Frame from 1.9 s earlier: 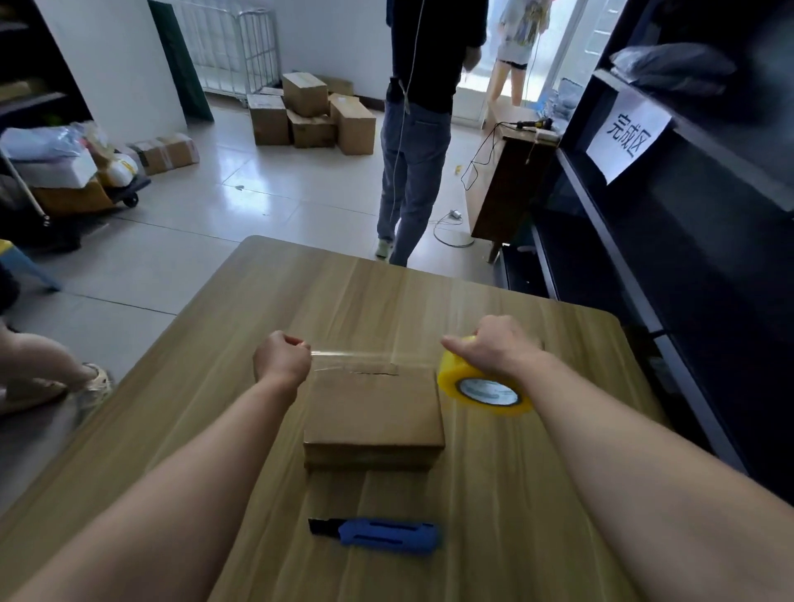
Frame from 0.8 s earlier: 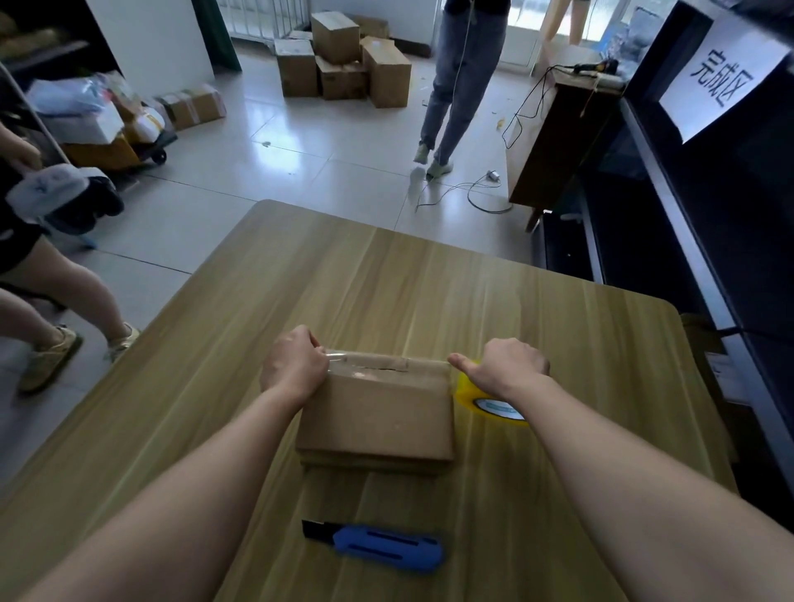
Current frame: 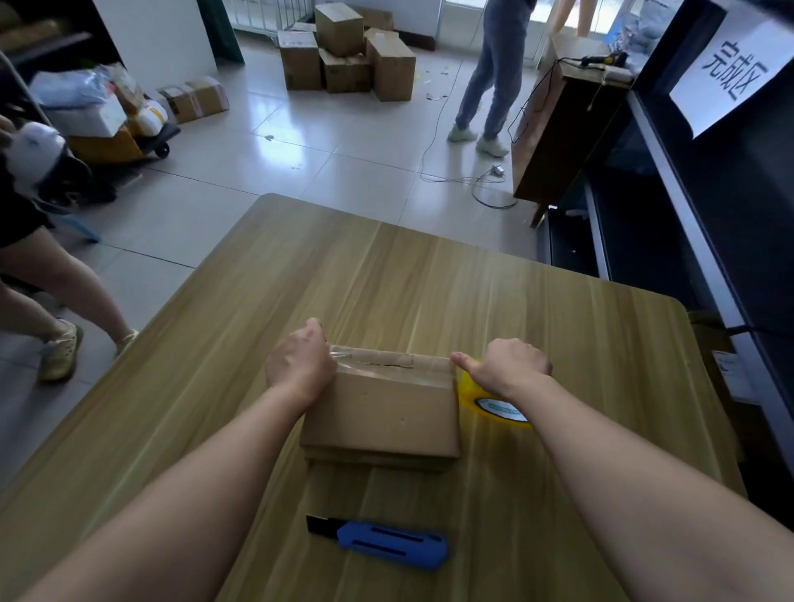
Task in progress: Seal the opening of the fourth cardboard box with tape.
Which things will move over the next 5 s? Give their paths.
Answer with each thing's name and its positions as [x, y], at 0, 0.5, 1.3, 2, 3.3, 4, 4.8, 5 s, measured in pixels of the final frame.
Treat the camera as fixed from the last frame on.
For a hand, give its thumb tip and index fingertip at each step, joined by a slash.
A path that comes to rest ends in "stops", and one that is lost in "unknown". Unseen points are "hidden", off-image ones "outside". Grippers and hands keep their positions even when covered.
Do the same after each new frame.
small brown cardboard box: [382, 406] [384, 405] [394, 405] [355, 368] [325, 335] [325, 330] [325, 343] [325, 343]
yellow roll of packing tape: [499, 396] [497, 400] [497, 409] [470, 426] [389, 430] [382, 447] [343, 464] [332, 468]
left hand: [316, 341]/[318, 343] [325, 340]/[306, 341] [411, 395]/[378, 334] [404, 429]/[436, 355] [384, 384]/[376, 385] [382, 389]/[373, 385] [362, 407]/[364, 396] [351, 411]/[353, 401]
right hand: [454, 351]/[498, 372] [453, 353]/[496, 374] [455, 357]/[496, 382] [447, 371]/[470, 380] [364, 355]/[383, 355] [367, 353]/[384, 350] [366, 538]/[380, 510] [378, 555]/[388, 517]

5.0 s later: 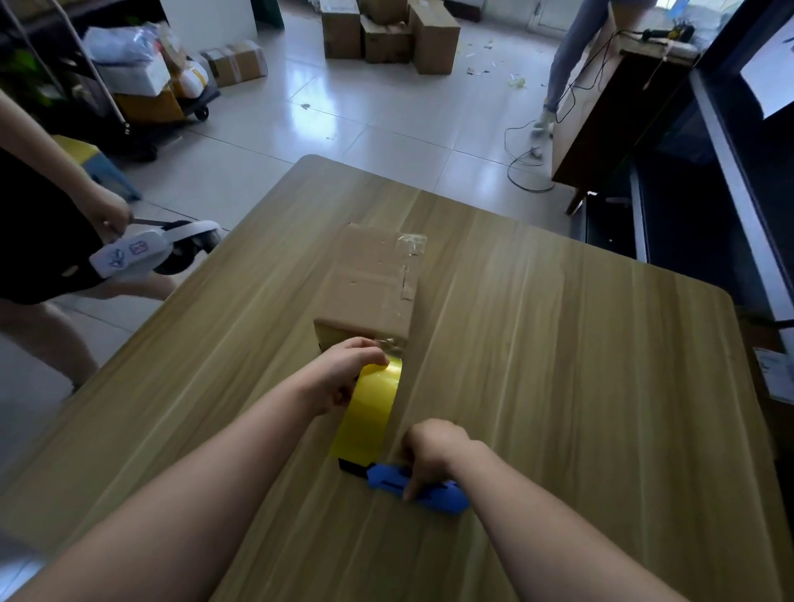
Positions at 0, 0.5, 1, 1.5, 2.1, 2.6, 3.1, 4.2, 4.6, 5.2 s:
yellow roll of packing tape: [367, 411] [364, 408] [359, 415] [354, 418] [356, 418] [357, 415] [357, 416] [338, 439] [339, 423] [331, 395]
blue utility knife: [407, 487] [428, 443] [450, 326] [417, 341] [434, 370] [446, 373] [411, 331] [416, 386] [390, 439] [401, 441]
left hand: [388, 361]/[390, 351] [387, 359]/[388, 349] [382, 366]/[383, 356] [383, 366]/[374, 353] [385, 371]/[368, 360] [388, 371]/[366, 356] [383, 371]/[374, 358] [366, 402]/[367, 383] [356, 387]/[364, 364] [344, 348]/[364, 327]
right hand: [404, 497]/[413, 466] [442, 449]/[438, 431] [441, 336]/[450, 338] [391, 333]/[421, 353] [393, 350]/[433, 375] [411, 352]/[451, 378] [393, 335]/[408, 323] [396, 387]/[414, 367] [393, 452]/[402, 421] [395, 346]/[384, 307]

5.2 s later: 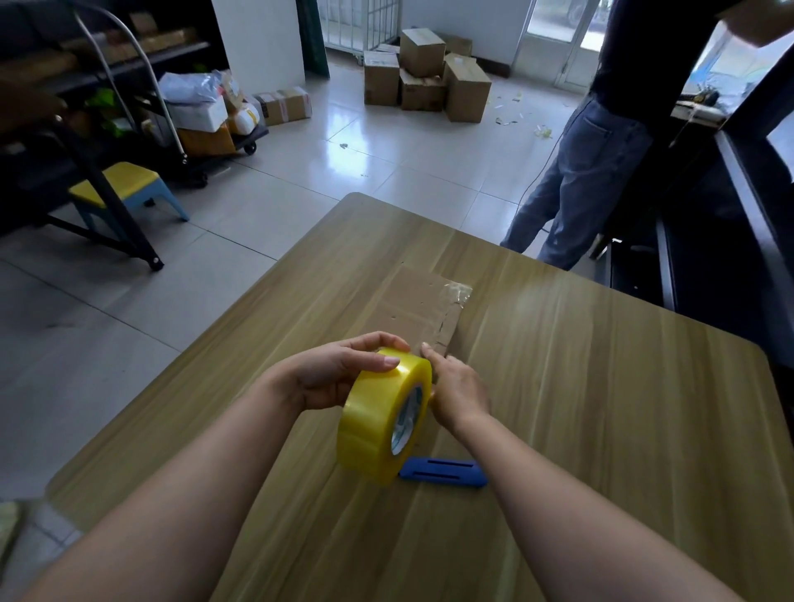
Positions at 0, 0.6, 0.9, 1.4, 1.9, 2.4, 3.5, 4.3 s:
small brown cardboard box: [416, 320] [383, 387] stops
yellow roll of packing tape: [383, 415] [418, 368] [425, 334] [433, 313] [437, 312] [452, 328] [508, 449] [472, 446]
left hand: [402, 372]/[413, 354] [425, 326]/[428, 308] [423, 294]/[413, 283] [412, 266]/[406, 271] [390, 260]/[395, 264] [389, 247]/[396, 252] [351, 265]/[354, 270] [364, 284]/[363, 292]
right hand: [433, 375]/[423, 338] [455, 361]/[437, 353] [439, 282]/[427, 329] [418, 316]/[436, 303] [416, 297]/[434, 303] [421, 271]/[450, 300] [475, 361]/[508, 389] [465, 376]/[487, 406]

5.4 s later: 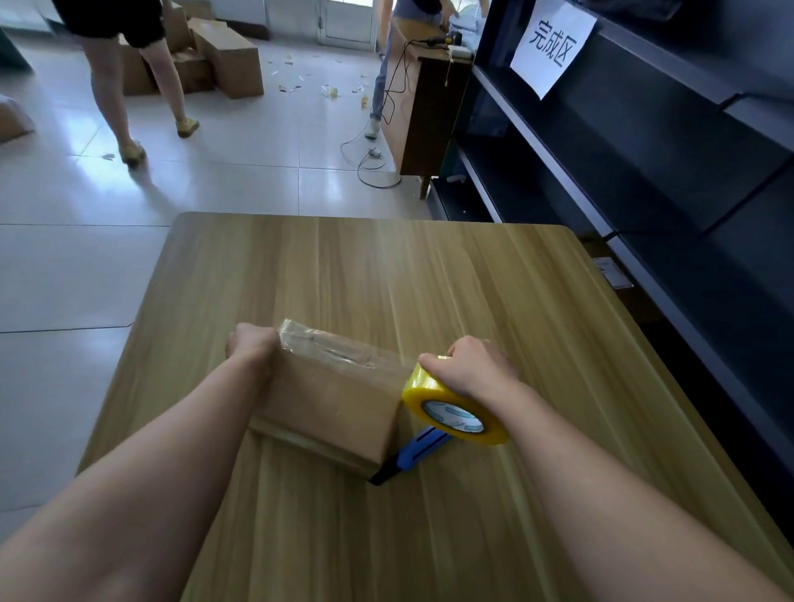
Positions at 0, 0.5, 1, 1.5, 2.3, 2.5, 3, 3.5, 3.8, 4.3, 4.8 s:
small brown cardboard box: [331, 397] [333, 400] [343, 406] [342, 407] [327, 406] [333, 410] [330, 400] [341, 399] [322, 397] [293, 388] [270, 396]
yellow roll of packing tape: [454, 406] [457, 414] [457, 419] [453, 428] [456, 427] [459, 430] [462, 393] [420, 312] [380, 298] [411, 329] [404, 359]
left hand: [270, 337]/[264, 342] [260, 319]/[262, 308] [304, 329]/[276, 323] [319, 332]/[273, 313] [421, 398]/[412, 347] [426, 459]/[420, 358] [412, 422]/[411, 329] [371, 383]/[366, 300] [337, 383]/[333, 301] [271, 395]/[281, 314] [240, 410]/[258, 325]
right hand: [425, 353]/[449, 365] [425, 364]/[450, 381] [427, 365]/[450, 381] [428, 373]/[447, 389] [437, 364]/[450, 375] [435, 370]/[452, 392] [421, 331]/[447, 360] [355, 246]/[389, 253] [350, 225]/[373, 249] [348, 281]/[395, 284] [339, 316]/[387, 323]

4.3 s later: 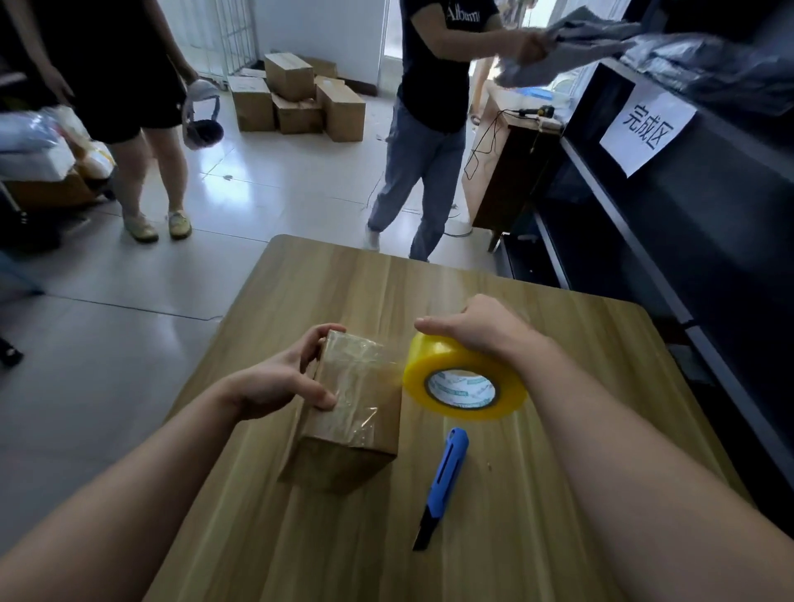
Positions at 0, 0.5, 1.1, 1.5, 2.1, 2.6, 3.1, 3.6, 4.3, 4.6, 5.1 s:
small brown cardboard box: [347, 407] [326, 410] [318, 406] [317, 424] [307, 422] [308, 429] [298, 430] [295, 431] [284, 435] [280, 439] [275, 442]
yellow roll of packing tape: [463, 377] [450, 404] [417, 407] [414, 416] [411, 398] [382, 371] [414, 394] [423, 402] [407, 397] [398, 392] [393, 395]
left hand: [328, 409]/[349, 338] [299, 416]/[327, 343] [288, 410]/[321, 341] [382, 355]/[364, 313] [368, 373]/[339, 333] [319, 380]/[311, 355] [273, 396]/[277, 375] [257, 402]/[266, 380] [255, 355]/[272, 370] [246, 368]/[259, 383] [238, 374]/[249, 389]
right hand: [414, 321]/[455, 332] [398, 350]/[440, 367] [378, 350]/[412, 380] [372, 354]/[412, 374] [381, 348]/[399, 354] [361, 322]/[392, 360] [372, 347]/[397, 362] [377, 361]/[409, 374] [355, 350]/[397, 371] [355, 348]/[387, 369] [348, 346]/[382, 366]

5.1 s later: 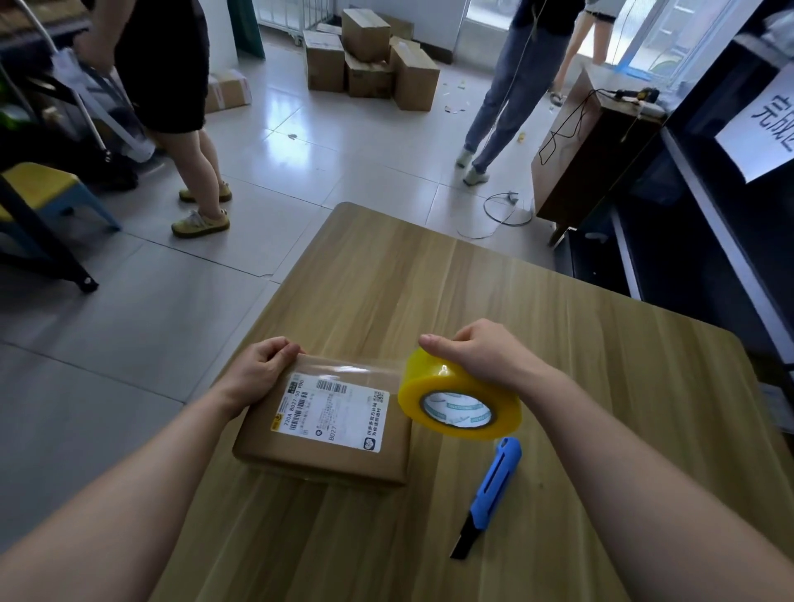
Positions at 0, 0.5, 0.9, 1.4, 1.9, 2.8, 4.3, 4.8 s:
small brown cardboard box: [325, 420] [335, 416] [338, 415] [339, 419] [338, 415] [417, 411] [377, 411] [346, 403]
yellow roll of packing tape: [458, 396] [491, 415] [485, 420] [475, 422] [466, 425] [532, 360] [514, 406] [455, 410]
left hand: [297, 344]/[305, 361] [303, 345]/[309, 362] [302, 346]/[308, 363] [324, 370]/[304, 366] [426, 404]/[395, 341] [451, 384]/[442, 321] [366, 393]/[382, 331] [327, 385]/[349, 327]
right hand: [418, 335]/[447, 362] [442, 360]/[482, 378] [437, 367]/[476, 383] [426, 375]/[466, 388] [424, 377]/[458, 386] [460, 303]/[494, 304] [458, 336]/[495, 365] [412, 344]/[447, 383]

